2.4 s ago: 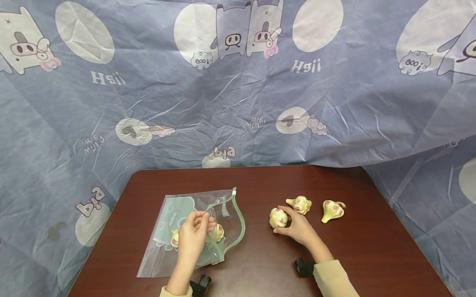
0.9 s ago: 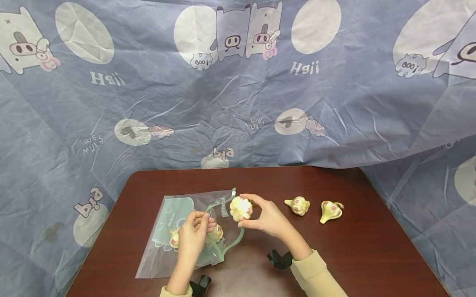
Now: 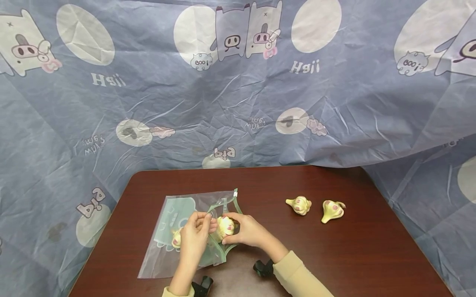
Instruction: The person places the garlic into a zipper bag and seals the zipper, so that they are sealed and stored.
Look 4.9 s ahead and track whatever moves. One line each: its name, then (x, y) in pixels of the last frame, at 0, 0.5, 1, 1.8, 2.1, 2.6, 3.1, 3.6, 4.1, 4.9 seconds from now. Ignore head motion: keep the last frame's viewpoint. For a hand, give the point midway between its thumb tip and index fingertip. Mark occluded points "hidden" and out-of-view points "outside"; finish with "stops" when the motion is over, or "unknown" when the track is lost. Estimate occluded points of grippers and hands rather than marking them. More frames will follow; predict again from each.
garlic bulb: (226, 226) (219, 232) stops
right hand: (227, 228) (225, 236) (224, 235) (245, 217) (270, 209) (312, 206) (345, 207) (343, 207) stops

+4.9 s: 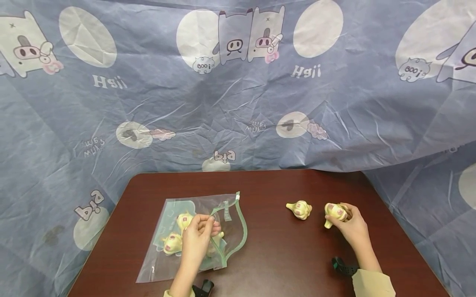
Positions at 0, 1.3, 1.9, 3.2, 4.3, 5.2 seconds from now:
garlic bulb: (335, 213) (252, 219) (228, 227) hidden hidden (218, 239)
right hand: (341, 211) (254, 219) (229, 227) (228, 228) (294, 209) (309, 206)

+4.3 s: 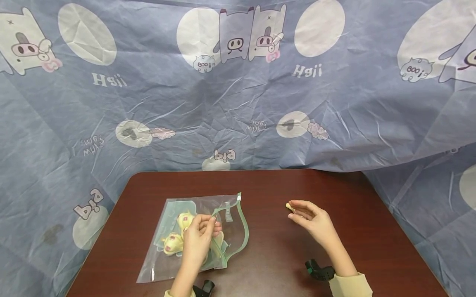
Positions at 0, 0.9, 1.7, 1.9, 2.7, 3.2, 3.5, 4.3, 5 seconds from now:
garlic bulb: (299, 210) (299, 210) (300, 208) (300, 208) (296, 208) (277, 209) (263, 215) (238, 230) (225, 237)
right hand: (294, 209) (309, 206) (303, 206) (303, 207) (298, 206) (279, 210) (265, 215) (240, 231) (226, 242)

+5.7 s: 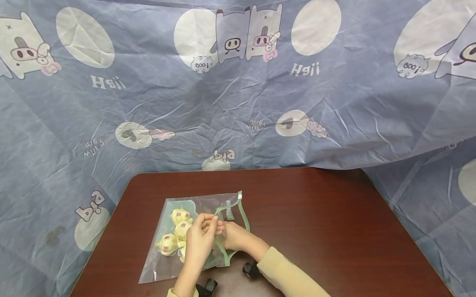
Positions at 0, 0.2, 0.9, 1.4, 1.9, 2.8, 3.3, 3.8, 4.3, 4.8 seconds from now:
left hand: (224, 217) (223, 217) (223, 217) (223, 218) (223, 219) (226, 221) (231, 225) (239, 234) (243, 245) (248, 248)
right hand: (225, 237) (224, 239) (228, 233) (246, 218) (256, 204) (246, 201) (244, 205) (247, 202) stops

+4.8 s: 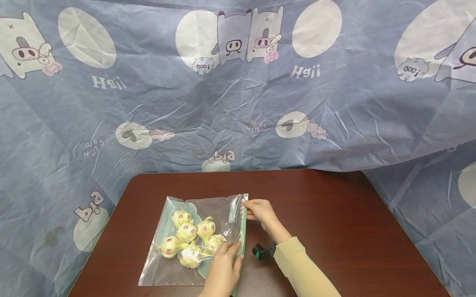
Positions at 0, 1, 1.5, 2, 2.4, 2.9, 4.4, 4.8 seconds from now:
left hand: (247, 250) (240, 202) (248, 190) (250, 197) (251, 196) (252, 197) (249, 194) (249, 193)
right hand: (247, 203) (247, 205) (248, 205) (250, 204) (251, 203) (255, 202) (250, 244) (249, 263)

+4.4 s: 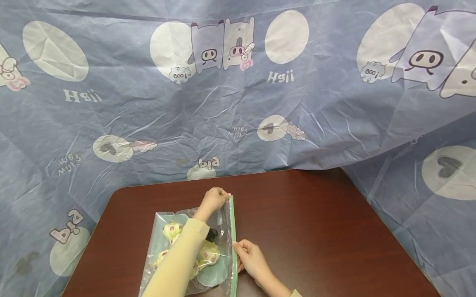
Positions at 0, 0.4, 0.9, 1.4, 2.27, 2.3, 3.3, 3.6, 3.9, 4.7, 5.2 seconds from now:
clear zipper bag with green seal: (190, 252) (190, 251) (191, 251) (193, 251) (195, 250) (195, 250) (208, 248) (213, 248) (217, 248) (225, 246) (229, 246)
garlic bulb: hidden hidden hidden hidden hidden hidden (200, 266) (205, 265) (210, 264) (218, 262) (222, 262)
garlic bulb: (209, 253) (209, 253) (209, 253) (209, 253) (213, 254) (213, 254) (221, 251) (226, 251) (229, 250) (238, 248) (241, 248)
garlic bulb: hidden hidden hidden hidden hidden hidden (213, 236) (218, 236) (221, 235) (229, 233) (232, 233)
garlic bulb: (162, 259) (162, 259) (162, 259) (162, 259) (168, 256) (167, 256) (181, 258) (185, 258) (187, 258) (197, 256) (200, 257)
garlic bulb: (173, 231) (173, 231) (173, 231) (173, 231) (177, 228) (177, 228) (180, 229) (185, 229) (190, 229) (198, 227) (200, 227)
garlic bulb: hidden hidden hidden hidden (181, 240) (181, 240) (196, 241) (198, 241) (202, 240) (210, 238) (213, 237)
left hand: (235, 198) (235, 197) (237, 198) (239, 199) (242, 198) (242, 198) (225, 205) (206, 217) (188, 233) (183, 253) (185, 255)
right hand: (238, 249) (238, 268) (242, 295) (243, 277) (243, 250) (243, 250) (255, 244) (261, 242) (265, 241) (274, 238) (279, 237)

